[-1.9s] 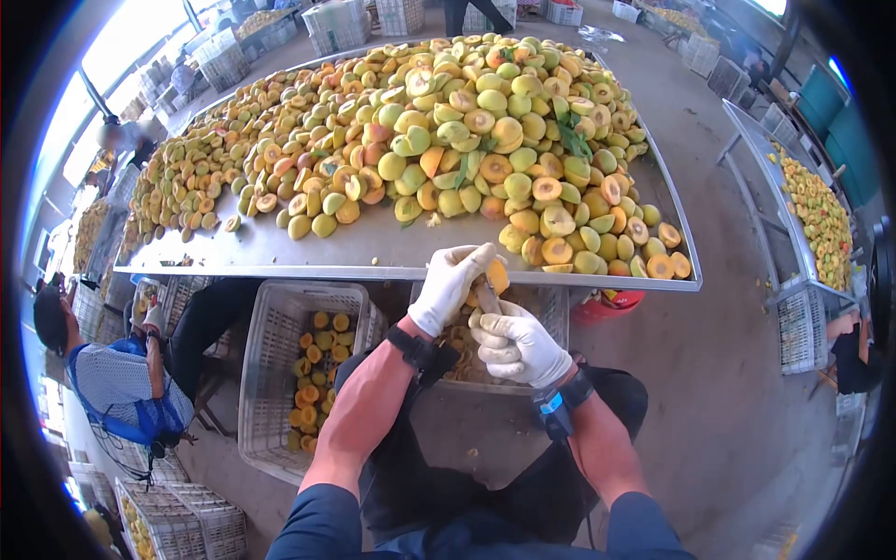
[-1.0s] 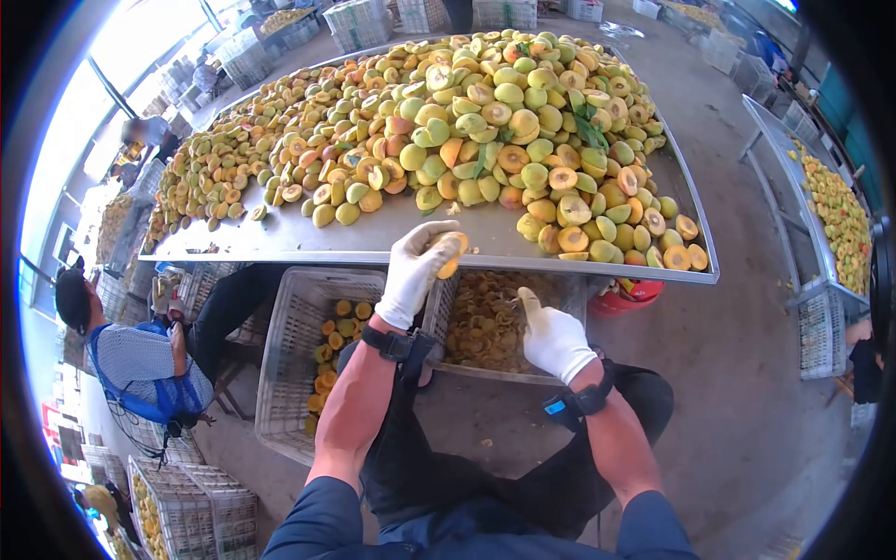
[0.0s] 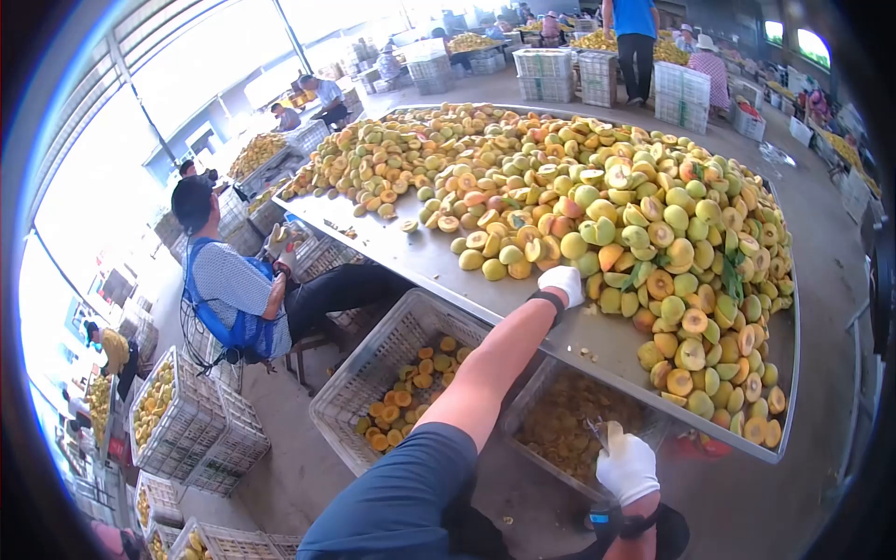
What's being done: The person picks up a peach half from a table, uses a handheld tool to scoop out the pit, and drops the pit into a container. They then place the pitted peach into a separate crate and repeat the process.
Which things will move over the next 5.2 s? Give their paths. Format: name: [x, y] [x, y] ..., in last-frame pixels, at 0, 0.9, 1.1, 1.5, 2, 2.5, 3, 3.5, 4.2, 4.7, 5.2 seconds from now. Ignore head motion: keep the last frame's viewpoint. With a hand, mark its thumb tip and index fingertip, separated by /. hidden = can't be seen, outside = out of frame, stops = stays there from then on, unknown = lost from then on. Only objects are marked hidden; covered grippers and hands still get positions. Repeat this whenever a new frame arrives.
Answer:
metal pitting tool: [599, 433] [613, 415] [614, 402] [613, 392] [611, 388] [606, 402] [604, 399] [588, 410] [587, 408] [589, 407] [589, 415]
peach half with leaf: [577, 303] [580, 327] [588, 356] [601, 357] [611, 367] [608, 381] [609, 363] [603, 368] [595, 376] stops
left hand: [578, 293]/[572, 287] [562, 308]/[591, 312] [581, 323]/[606, 339] [593, 330]/[623, 341] [604, 344]/[629, 354] [609, 363]/[620, 379] [628, 364]/[630, 362] [609, 390]/[601, 398] [614, 380]/[614, 385] [612, 369]/[619, 368] [609, 375]/[620, 370]
right hand: [604, 452]/[612, 434] [612, 434]/[621, 416] [610, 422]/[624, 401] [605, 407]/[621, 390] [602, 407]/[614, 395] [595, 420]/[608, 408] [587, 407]/[596, 406] [573, 424]/[585, 407] [569, 424]/[571, 409] [569, 424]/[572, 413] [572, 435]/[575, 422]

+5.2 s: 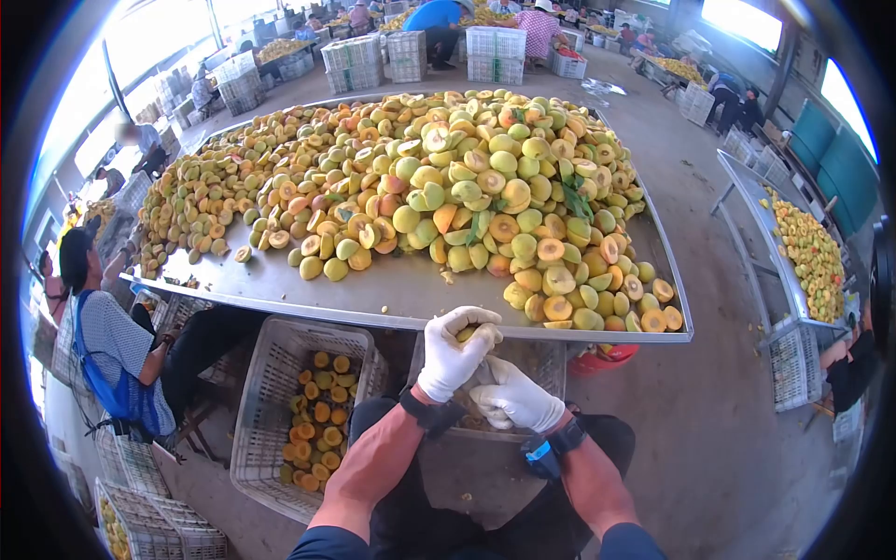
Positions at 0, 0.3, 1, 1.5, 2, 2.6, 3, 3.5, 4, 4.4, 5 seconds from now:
metal pitting tool: [483, 371] [480, 374] [474, 366] [501, 360] [513, 361] [516, 372] [517, 376] [517, 377] [502, 371] [509, 370] [513, 376]
peach half with leaf: [469, 335] [469, 337] [469, 340] [445, 320] [485, 350] [487, 358] [488, 363] [489, 369] [310, 373] hidden hidden
left hand: [486, 327]/[494, 318] [488, 337]/[498, 334] [469, 317]/[476, 313] [444, 290]/[457, 292] [500, 353]/[496, 331] [501, 369]/[512, 353] [485, 346]/[486, 343] [500, 366]/[503, 354] [336, 331]/[325, 326] [440, 257]/[434, 245] [460, 270]/[450, 262]
right hand: [477, 396]/[473, 383] [475, 400]/[472, 391] [471, 398]/[469, 387] [501, 385]/[501, 372] [526, 381]/[521, 353] [531, 387]/[529, 372] [532, 390]/[529, 382] [536, 385]/[532, 374] [522, 379]/[517, 369] [525, 384]/[518, 372] [530, 389]/[524, 377]

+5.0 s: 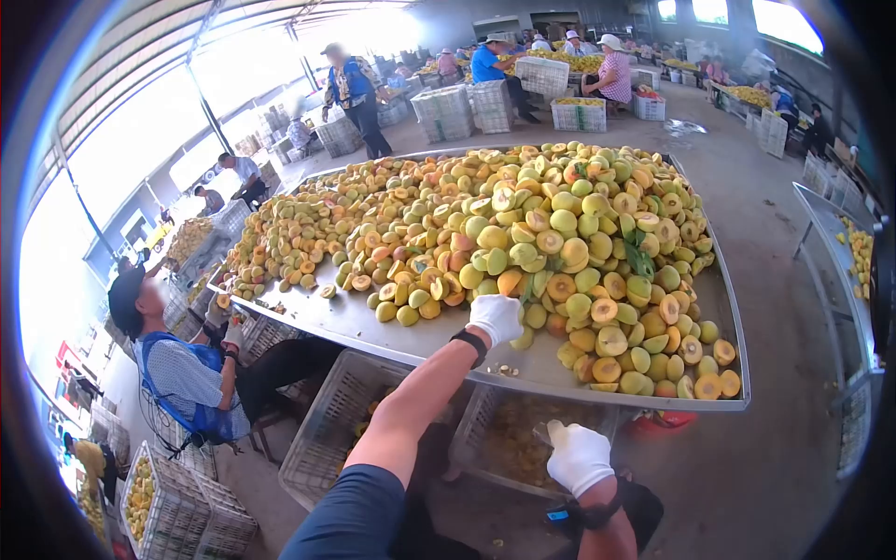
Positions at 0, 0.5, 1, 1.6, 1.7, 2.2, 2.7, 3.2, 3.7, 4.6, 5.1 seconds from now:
metal pitting tool: [545, 433] [548, 425] [547, 390] [534, 377] [536, 379] [509, 384] [517, 387] [511, 399] [512, 408] [508, 412] [504, 417]
yellow peach half: [507, 318] [512, 326] [523, 405] [519, 378] [506, 372] [489, 363] [501, 373] [504, 386] [512, 383] [504, 393] [498, 402]
left hand: [516, 326]/[507, 318] [513, 339]/[509, 327] [508, 418]/[535, 388] [517, 384]/[537, 362] [510, 367]/[530, 356] [477, 336]/[511, 353] [491, 348]/[519, 358] [499, 357]/[521, 368] [515, 361]/[526, 366] [514, 381]/[522, 389] [510, 393]/[522, 400]
right hand: [558, 447]/[556, 435] [560, 441]/[561, 426] [537, 401]/[540, 397] [515, 386]/[520, 381] [520, 383]/[521, 379] [505, 400]/[513, 385] [511, 406]/[522, 399] [508, 419]/[517, 411] [511, 420]/[519, 410] [497, 432]/[498, 421] [499, 440]/[498, 432]

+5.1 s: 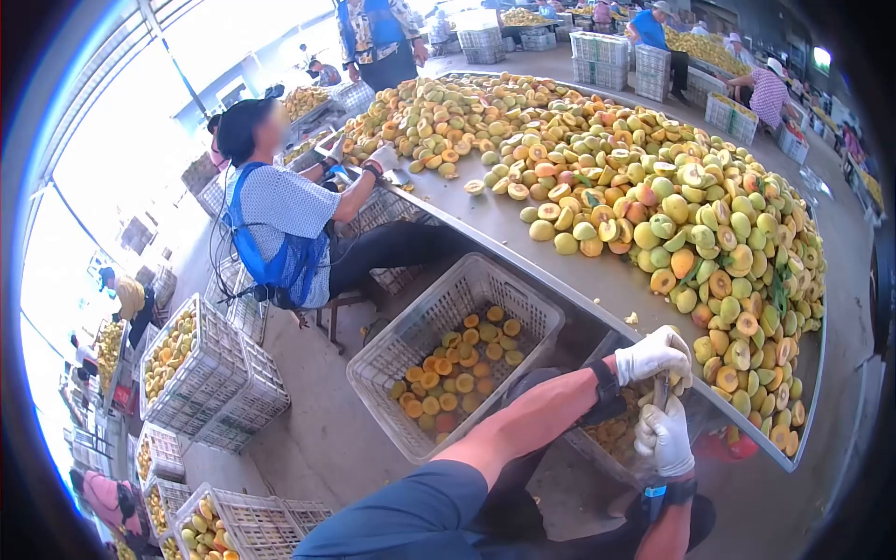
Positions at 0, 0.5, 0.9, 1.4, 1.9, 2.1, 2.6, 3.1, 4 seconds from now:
metal pitting tool: [661, 389] [668, 387] [659, 411] [660, 424] [654, 421] [652, 417] [655, 421] [669, 380] [665, 363]
yellow peach half: [672, 374] [678, 369] [668, 334] [662, 345] hidden hidden hidden hidden hidden
yellow-green peach half: [669, 332] [669, 332] [669, 332] [669, 332] [669, 332] [669, 332] [657, 331] [640, 331] [664, 340]
left hand: [685, 369]/[687, 380] [693, 355]/[696, 368] [674, 343]/[670, 346] [667, 352]/[660, 348] [550, 285]/[535, 278] [649, 321]/[636, 310] [681, 337]/[670, 327] [640, 311]/[664, 327] [668, 316]/[686, 324]
right hand: [647, 410]/[648, 402] [655, 408]/[654, 400] [655, 425]/[658, 407] [661, 437]/[669, 420] [662, 436]/[661, 430] [660, 433]/[658, 427] [659, 436]/[663, 421] [663, 404]/[674, 383] [658, 378]/[669, 365]

